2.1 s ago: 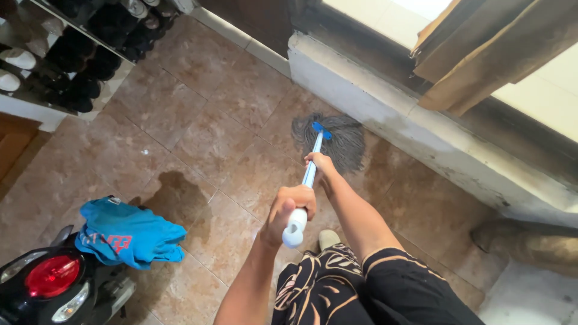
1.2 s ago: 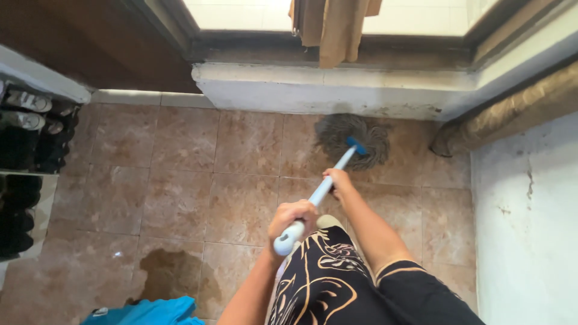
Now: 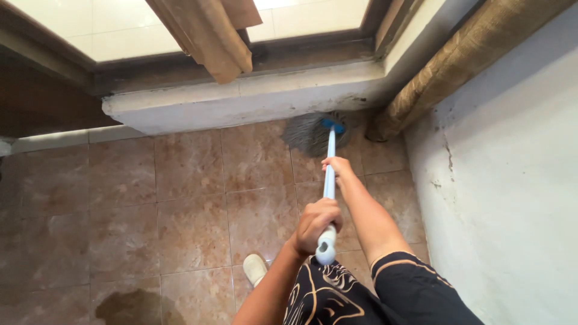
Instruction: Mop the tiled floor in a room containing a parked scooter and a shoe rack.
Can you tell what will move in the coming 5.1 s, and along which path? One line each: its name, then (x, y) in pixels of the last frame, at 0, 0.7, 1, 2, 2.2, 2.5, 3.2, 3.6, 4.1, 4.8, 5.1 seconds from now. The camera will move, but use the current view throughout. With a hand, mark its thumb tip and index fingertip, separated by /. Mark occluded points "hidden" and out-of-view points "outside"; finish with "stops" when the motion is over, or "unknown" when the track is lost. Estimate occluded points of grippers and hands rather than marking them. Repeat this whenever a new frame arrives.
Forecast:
string mop with light blue handle: (331, 155) (292, 200) (321, 188) (283, 271) (279, 285) (324, 269) (411, 251) (338, 288) (378, 273) (403, 301) outside
left hand: (342, 228)/(333, 224) (327, 261)/(333, 271) (357, 268)/(356, 281) outside outside outside outside outside outside outside outside
right hand: (323, 160)/(323, 161) (282, 198)/(285, 200) (305, 188)/(306, 189) (276, 245)/(278, 248) (275, 252)/(276, 255) (307, 240)/(310, 241) (373, 227)/(373, 230) (310, 256)/(312, 258) (341, 244)/(342, 243) (362, 258)/(362, 260) (304, 296)/(308, 300)

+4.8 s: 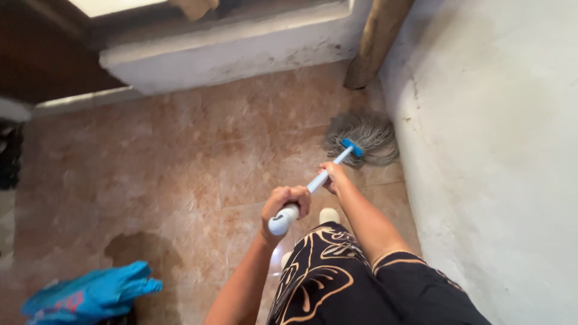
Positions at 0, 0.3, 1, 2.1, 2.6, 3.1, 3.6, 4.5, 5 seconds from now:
string mop with light blue handle: (335, 163) (273, 204) (323, 211) (342, 181) (332, 224) (292, 200) (258, 299) (201, 271) outside
left hand: (283, 187)/(299, 215) (219, 258)/(239, 278) (321, 290)/(334, 292) (361, 233)/(368, 247) outside (316, 294)/(321, 299) outside outside outside
right hand: (322, 163)/(322, 166) (269, 195)/(272, 198) (316, 199)/(318, 203) (329, 178)/(331, 183) (320, 214)/(325, 216) (293, 184)/(292, 192) (269, 267)/(275, 275) (229, 235)/(231, 241) (202, 293)/(204, 296)

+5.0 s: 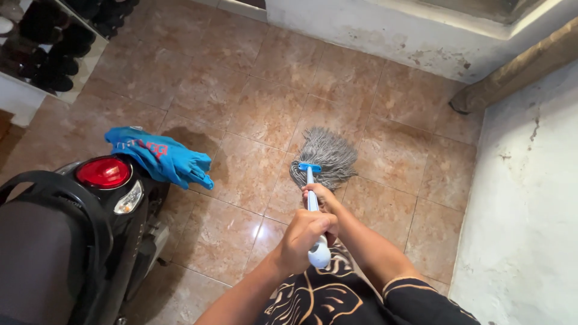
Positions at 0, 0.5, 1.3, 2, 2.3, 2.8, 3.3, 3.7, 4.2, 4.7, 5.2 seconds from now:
string mop with light blue handle: (311, 183) (317, 125) (286, 137) (241, 160) (202, 192) (137, 253) (232, 213) (245, 216) (250, 224) (311, 211) (359, 242)
left hand: (323, 221)/(326, 242) (326, 97)/(330, 122) (273, 144)/(279, 163) (232, 186)/(239, 206) (174, 236)/(181, 252) (99, 271)/(128, 286) (182, 254)/(194, 275) (203, 254)/(208, 271) (234, 222)/(244, 254) (312, 260)/(309, 276) (365, 264)/(356, 286)
right hand: (303, 187)/(306, 190) (310, 135)/(311, 138) (279, 153)/(279, 154) (246, 169)/(249, 171) (210, 197)/(214, 196) (152, 243)/(151, 248) (241, 208)/(243, 210) (248, 210)/(250, 213) (259, 213)/(258, 218) (301, 203)/(304, 207) (334, 235)/(331, 239)

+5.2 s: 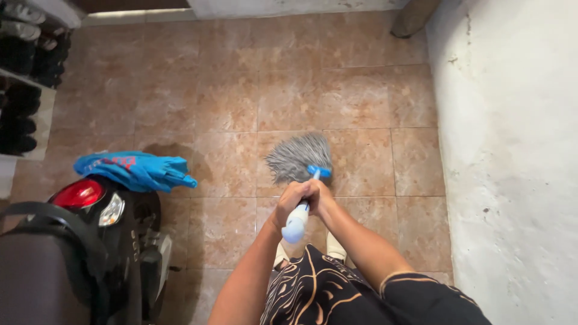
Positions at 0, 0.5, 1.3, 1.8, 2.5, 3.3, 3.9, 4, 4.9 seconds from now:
string mop with light blue handle: (315, 178) (359, 173) (392, 204) (424, 218) (480, 210) (513, 190) (522, 204) (523, 212) outside
left hand: (305, 184)/(307, 206) (373, 175)/(366, 200) (420, 238)/(410, 258) (466, 256)/(456, 264) (563, 262)/(549, 280) outside outside outside outside
right hand: (303, 186)/(302, 190) (341, 175)/(341, 180) (371, 197)/(373, 201) (397, 211)/(397, 217) (430, 201)/(432, 204) (461, 187)/(464, 192) (474, 195)/(475, 198) (475, 204)/(476, 207) (513, 318)/(513, 322)

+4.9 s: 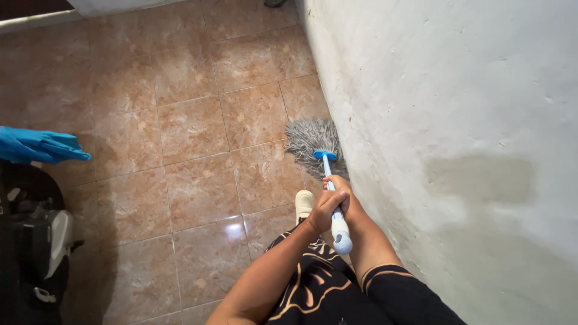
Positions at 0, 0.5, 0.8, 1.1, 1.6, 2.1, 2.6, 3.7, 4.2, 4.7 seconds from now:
string mop with light blue handle: (328, 175) (337, 203) (337, 199) (331, 182) (300, 221) (287, 224) (258, 194) (169, 270) (128, 279) (99, 289)
left hand: (341, 190)/(342, 210) (360, 224)/(359, 244) (354, 218)/(356, 231) (354, 210)/(356, 228) (324, 263)/(332, 281) (310, 253)/(322, 269) (272, 228)/(280, 241) outside outside outside
right hand: (327, 177)/(327, 181) (334, 203)/(337, 208) (330, 201)/(332, 206) (323, 185)/(324, 188) (295, 224)/(296, 226) (282, 226)/(285, 227) (260, 197)/(263, 201) (194, 259)/(196, 261) (155, 276)/(157, 276) (131, 285)/(132, 285)

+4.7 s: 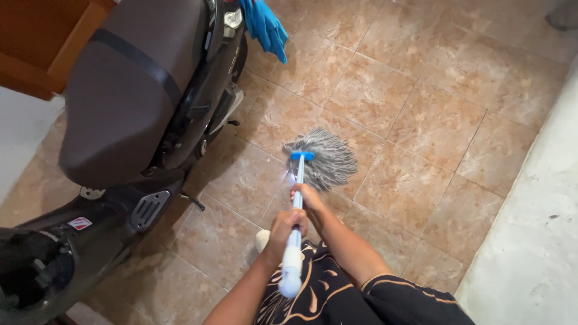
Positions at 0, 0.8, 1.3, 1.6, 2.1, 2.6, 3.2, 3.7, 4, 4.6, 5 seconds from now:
string mop with light blue handle: (299, 182) (216, 176) (216, 143) (219, 111) (202, 128) (159, 191) (124, 234) (168, 218) (180, 211) (189, 246) (230, 238)
left hand: (294, 212)/(298, 234) (170, 209)/(172, 225) (188, 170)/(188, 185) (195, 128)/(198, 143) (168, 148)/(172, 163) (109, 225)/(117, 240) (69, 263)/(82, 283) (118, 256)/(122, 271) (126, 251)/(129, 266) (147, 264)/(147, 286) (187, 288)/(188, 301)
right hand: (292, 188)/(292, 188) (224, 182)/(226, 182) (228, 154)/(229, 154) (233, 125)/(233, 126) (215, 140)/(216, 141) (176, 196)/(177, 197) (147, 232)/(150, 234) (191, 211)/(191, 212) (197, 208)/(199, 209) (200, 236)/(197, 240) (239, 229)/(239, 230)

